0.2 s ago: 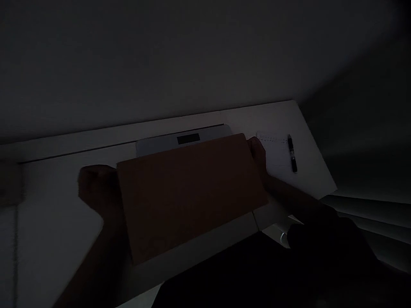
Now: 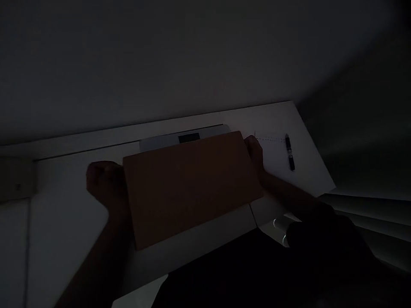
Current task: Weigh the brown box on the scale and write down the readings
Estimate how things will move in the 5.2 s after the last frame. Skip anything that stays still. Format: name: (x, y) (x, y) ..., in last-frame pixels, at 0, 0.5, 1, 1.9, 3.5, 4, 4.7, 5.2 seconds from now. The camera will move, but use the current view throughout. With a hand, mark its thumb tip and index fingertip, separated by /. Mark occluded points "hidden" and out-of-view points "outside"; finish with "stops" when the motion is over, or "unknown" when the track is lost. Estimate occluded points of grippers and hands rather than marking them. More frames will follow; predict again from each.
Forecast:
brown cardboard box: (191, 187) (191, 187) (191, 187) (196, 183) (13, 265) (34, 246) (63, 225) (63, 225)
right hand: (249, 135)/(248, 150) (250, 135)/(249, 151) (256, 137)/(249, 149) (268, 186)/(241, 149) (54, 260)/(57, 205) (50, 272)/(64, 206) (80, 269)/(82, 222) (241, 212)/(237, 205)

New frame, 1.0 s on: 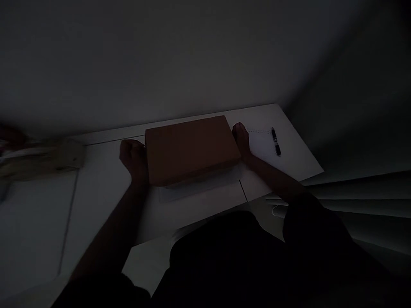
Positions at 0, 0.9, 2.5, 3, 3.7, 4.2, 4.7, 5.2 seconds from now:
brown cardboard box: (191, 151) (193, 152) (67, 204) (77, 200) (96, 191) stops
black pen: (276, 142) (276, 142) (276, 142) (276, 142) (276, 142) (276, 142) (276, 141) (284, 134)
right hand: (238, 121)/(236, 134) (241, 143)/(227, 128) (100, 184)/(103, 159) (98, 190)/(106, 162) (115, 190)/(116, 170) (228, 176)/(226, 176) (273, 136)/(277, 133) (285, 128)/(279, 124)

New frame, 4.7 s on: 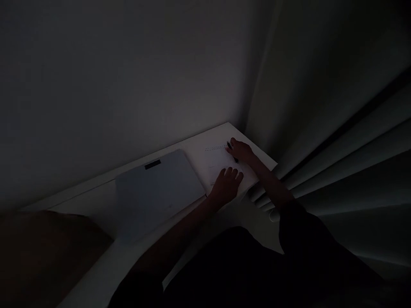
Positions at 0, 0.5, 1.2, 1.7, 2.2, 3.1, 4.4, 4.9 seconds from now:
black pen: (232, 151) (235, 144) (216, 142) (215, 144) (216, 144) (218, 143) (217, 158) (211, 158)
left hand: (235, 182)/(240, 175) (234, 178)/(237, 174) (235, 179)/(237, 172) (236, 180)/(238, 173) (236, 179)/(238, 171) (236, 179)/(238, 173) (122, 284)/(119, 275) unknown
right hand: (227, 149)/(231, 145) (233, 139)/(229, 138) (204, 143)/(206, 148) (204, 146)/(209, 150) (204, 146)/(209, 150) (204, 143)/(209, 147) (216, 150)/(208, 150) (184, 170)/(169, 164)

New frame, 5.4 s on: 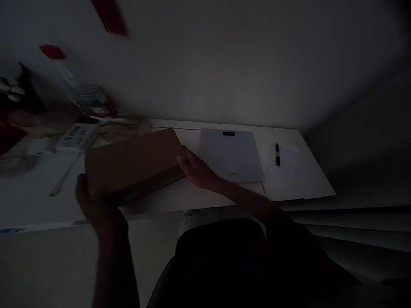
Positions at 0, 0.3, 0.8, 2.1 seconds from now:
brown cardboard box: (135, 165) (134, 165) (133, 163) (233, 145)
right hand: (176, 155)/(177, 143) (177, 156)/(177, 144) (178, 155)/(180, 142) (271, 151)/(264, 144)

